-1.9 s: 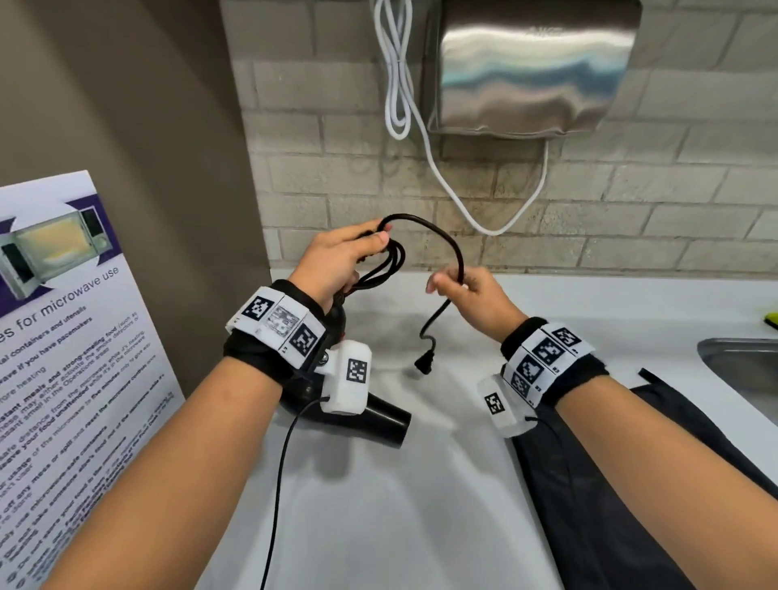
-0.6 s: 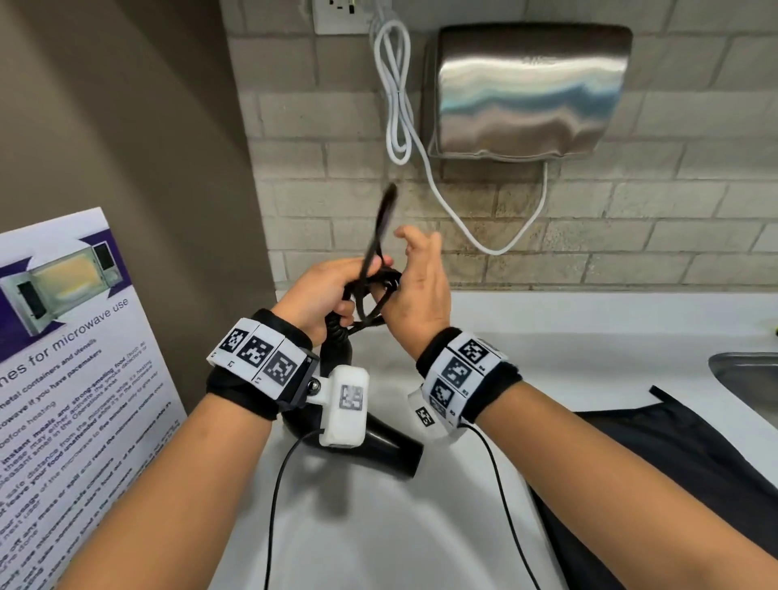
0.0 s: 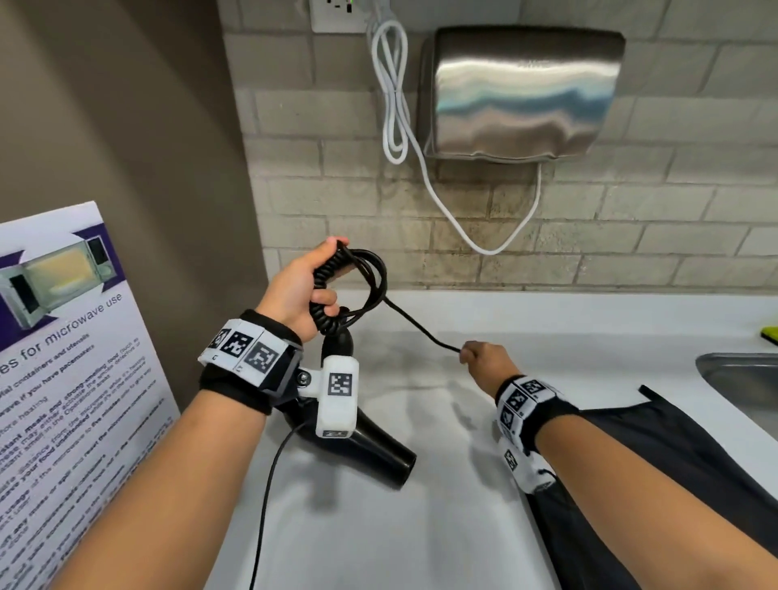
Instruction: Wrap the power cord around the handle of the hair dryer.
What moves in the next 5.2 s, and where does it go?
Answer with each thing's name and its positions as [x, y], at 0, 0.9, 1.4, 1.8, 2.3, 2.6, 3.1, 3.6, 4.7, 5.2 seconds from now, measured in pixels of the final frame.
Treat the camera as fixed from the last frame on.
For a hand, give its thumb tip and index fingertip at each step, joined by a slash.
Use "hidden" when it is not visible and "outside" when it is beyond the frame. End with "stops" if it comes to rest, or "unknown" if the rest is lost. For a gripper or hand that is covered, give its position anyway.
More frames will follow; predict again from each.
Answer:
black hair dryer with power cord: [316, 416] [322, 422] [315, 423] [315, 429] [314, 416] [322, 420] [325, 423] stops
left hand: [334, 240]/[348, 243] [388, 268]/[395, 268] [371, 260]/[376, 261] [406, 283]/[413, 274] [366, 249]/[375, 234] [366, 242]/[373, 239] [391, 252]/[405, 256] [361, 248]/[376, 251] [389, 258]/[395, 254] [413, 277]/[417, 266]
right hand: [466, 354]/[461, 365] [377, 279]/[368, 274] [395, 277]/[404, 302] [411, 242]/[418, 261] [443, 354]/[439, 360] [450, 262]/[450, 264] [386, 286]/[398, 260] [446, 331]/[445, 344] [391, 303]/[389, 268] [444, 243]/[435, 255]

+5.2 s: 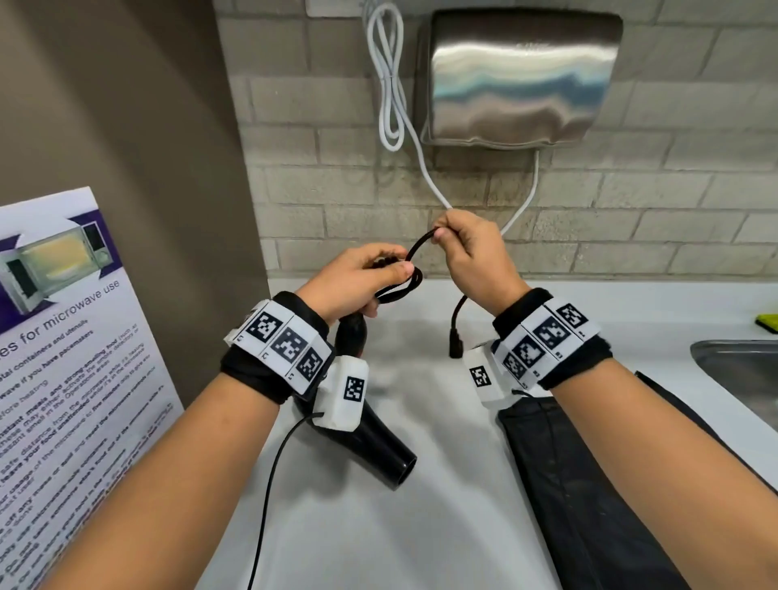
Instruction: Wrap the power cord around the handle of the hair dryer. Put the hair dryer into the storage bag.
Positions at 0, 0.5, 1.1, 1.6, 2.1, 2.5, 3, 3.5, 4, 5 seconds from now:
left hand: [409, 263]/[413, 252] [384, 244]/[395, 239] [379, 233]/[387, 233] [385, 239]/[402, 239] [358, 229]/[371, 239] [381, 232]/[392, 233] [402, 251]/[411, 253] [394, 246]/[398, 252] [411, 273]/[419, 273] [388, 237]/[405, 237]
right hand: [439, 229]/[431, 241] [428, 311]/[426, 305] [423, 263]/[420, 259] [380, 267]/[387, 227] [439, 309]/[434, 326] [411, 232]/[397, 226] [388, 266]/[385, 253] [419, 263]/[413, 275] [441, 251]/[428, 254] [392, 270]/[403, 254]

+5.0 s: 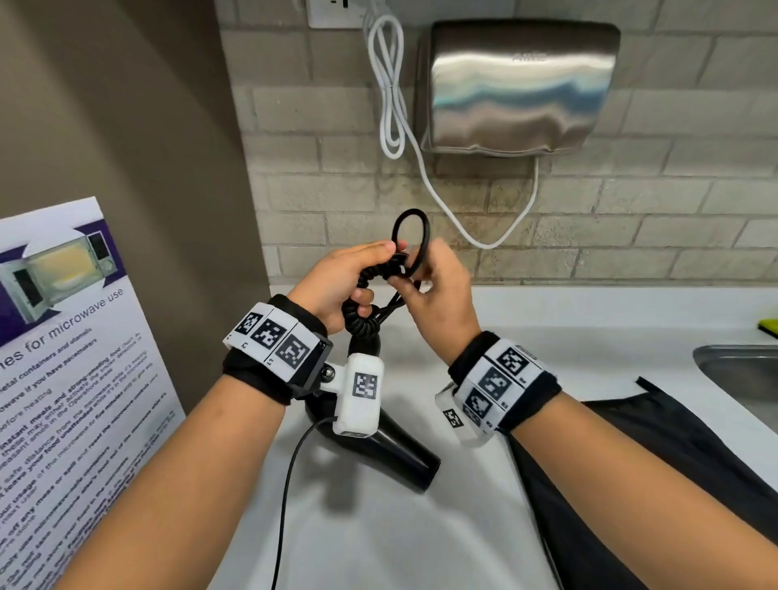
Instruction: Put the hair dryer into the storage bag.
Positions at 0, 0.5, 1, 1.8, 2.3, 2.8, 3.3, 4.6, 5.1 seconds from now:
black hair dryer with power cord: [333, 416] [340, 416] [343, 412] [345, 422] [333, 417] [334, 420] [334, 424] [342, 427] [347, 431]
left hand: [389, 244]/[406, 245] [379, 236]/[394, 241] [404, 249]/[411, 242] [432, 274]/[441, 257] [386, 244]/[394, 232] [385, 235]/[405, 246] [405, 267]/[408, 249] [430, 265]/[425, 289] [425, 265]/[420, 295]
right hand: [393, 277]/[404, 261] [421, 292]/[424, 307] [430, 284]/[412, 279] [447, 220]/[437, 234] [434, 283]/[427, 278] [390, 279]/[409, 255] [397, 297]/[402, 282] [421, 306]/[461, 284] [424, 286]/[426, 263]

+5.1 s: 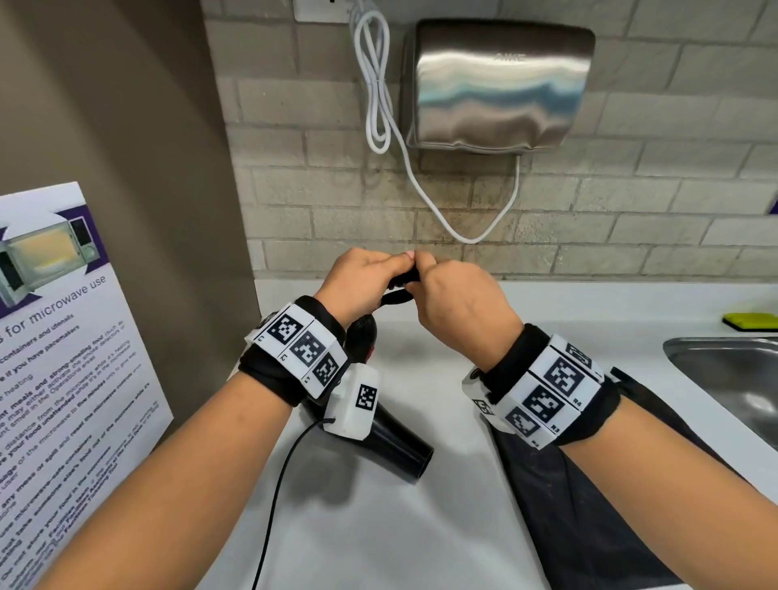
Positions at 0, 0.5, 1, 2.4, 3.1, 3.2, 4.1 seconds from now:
black hair dryer with power cord: [334, 411] [349, 401] [352, 397] [282, 398] stops
black fabric storage bag: [602, 487] [602, 487] [602, 487] [633, 486] [601, 500] [585, 487] [565, 430]
left hand: [410, 255]/[405, 283] [328, 263]/[353, 275] [365, 387]/[366, 369] [420, 398]/[411, 382] [518, 371]/[509, 390] [511, 373]/[502, 377] [489, 390]/[481, 399]
right hand: [409, 275]/[411, 253] [436, 277]/[439, 263] [476, 291]/[477, 286] [514, 405]/[512, 401] [513, 407]/[503, 391] [520, 385]/[517, 388] [632, 397]/[600, 385]

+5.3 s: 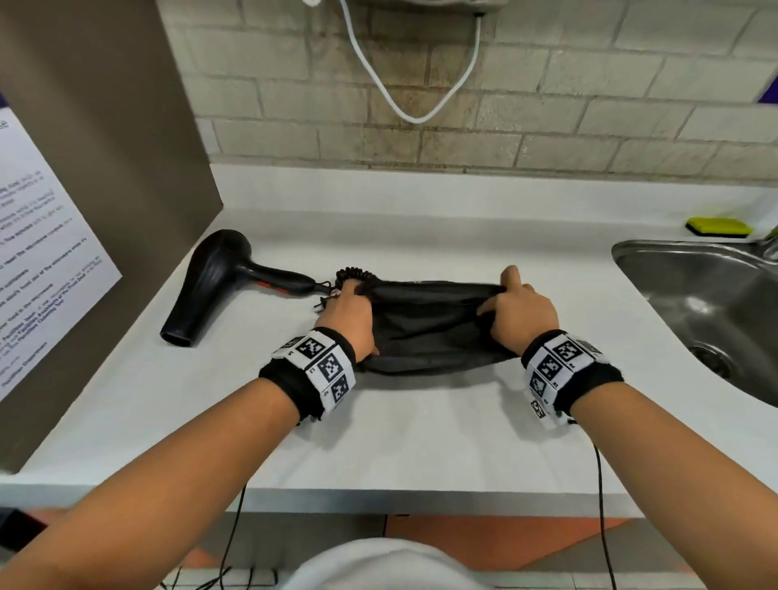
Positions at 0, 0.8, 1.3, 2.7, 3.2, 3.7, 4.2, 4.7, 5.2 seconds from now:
black hair dryer with power cord: [221, 268] [221, 268] [217, 266] [225, 237] [218, 206] [233, 181] [241, 202] [260, 194] [289, 179]
black fabric storage bag: [430, 326] [390, 339] [306, 353] [278, 331] [278, 331] [278, 331] [278, 331] [286, 332] [303, 312]
left hand: [378, 349]/[370, 304] [334, 368]/[343, 293] [240, 373]/[273, 317] [209, 307]/[192, 276] [220, 287]/[191, 254] [215, 261]/[186, 221] [218, 277]/[196, 239] [229, 306]/[203, 297] [245, 296]/[272, 256]
right hand: [490, 321]/[483, 310] [448, 326]/[417, 302] [360, 267]/[368, 276] [317, 263]/[336, 230] [352, 232]/[359, 194] [334, 225]/[331, 227] [309, 272]/[313, 268] [328, 271]/[324, 263] [335, 280]/[330, 271]

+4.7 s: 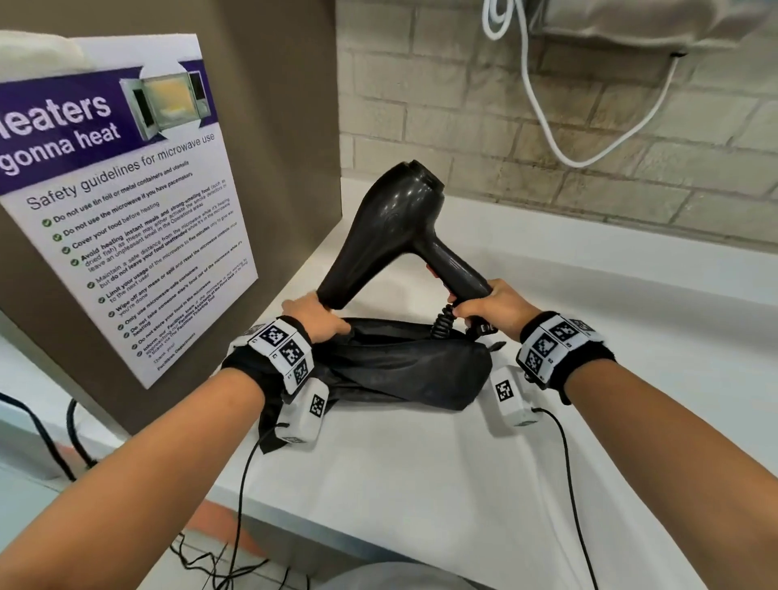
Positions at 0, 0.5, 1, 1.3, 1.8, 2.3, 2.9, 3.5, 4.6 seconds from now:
black hair dryer with power cord: [399, 221] [436, 212] [470, 228] [474, 243] [477, 253] [462, 249] hidden hidden hidden
black fabric storage bag: [395, 365] [419, 349] [436, 335] [452, 321] [478, 321] [481, 313] [504, 310] [526, 302] [490, 304]
left hand: [347, 328]/[322, 311] [366, 321]/[397, 285] [361, 277]/[394, 259] [394, 255]/[434, 233] [501, 202]/[473, 234] [474, 214]/[443, 229] [475, 232]/[424, 238] [458, 233]/[465, 205] [465, 236]/[471, 224]
right hand: [453, 313]/[451, 304] [462, 326]/[458, 315] [504, 335]/[502, 323] [520, 334]/[518, 325] [537, 340]/[527, 329] [546, 315]/[549, 283] [589, 269]/[596, 250] [661, 248]/[645, 232] [524, 248]/[514, 245]

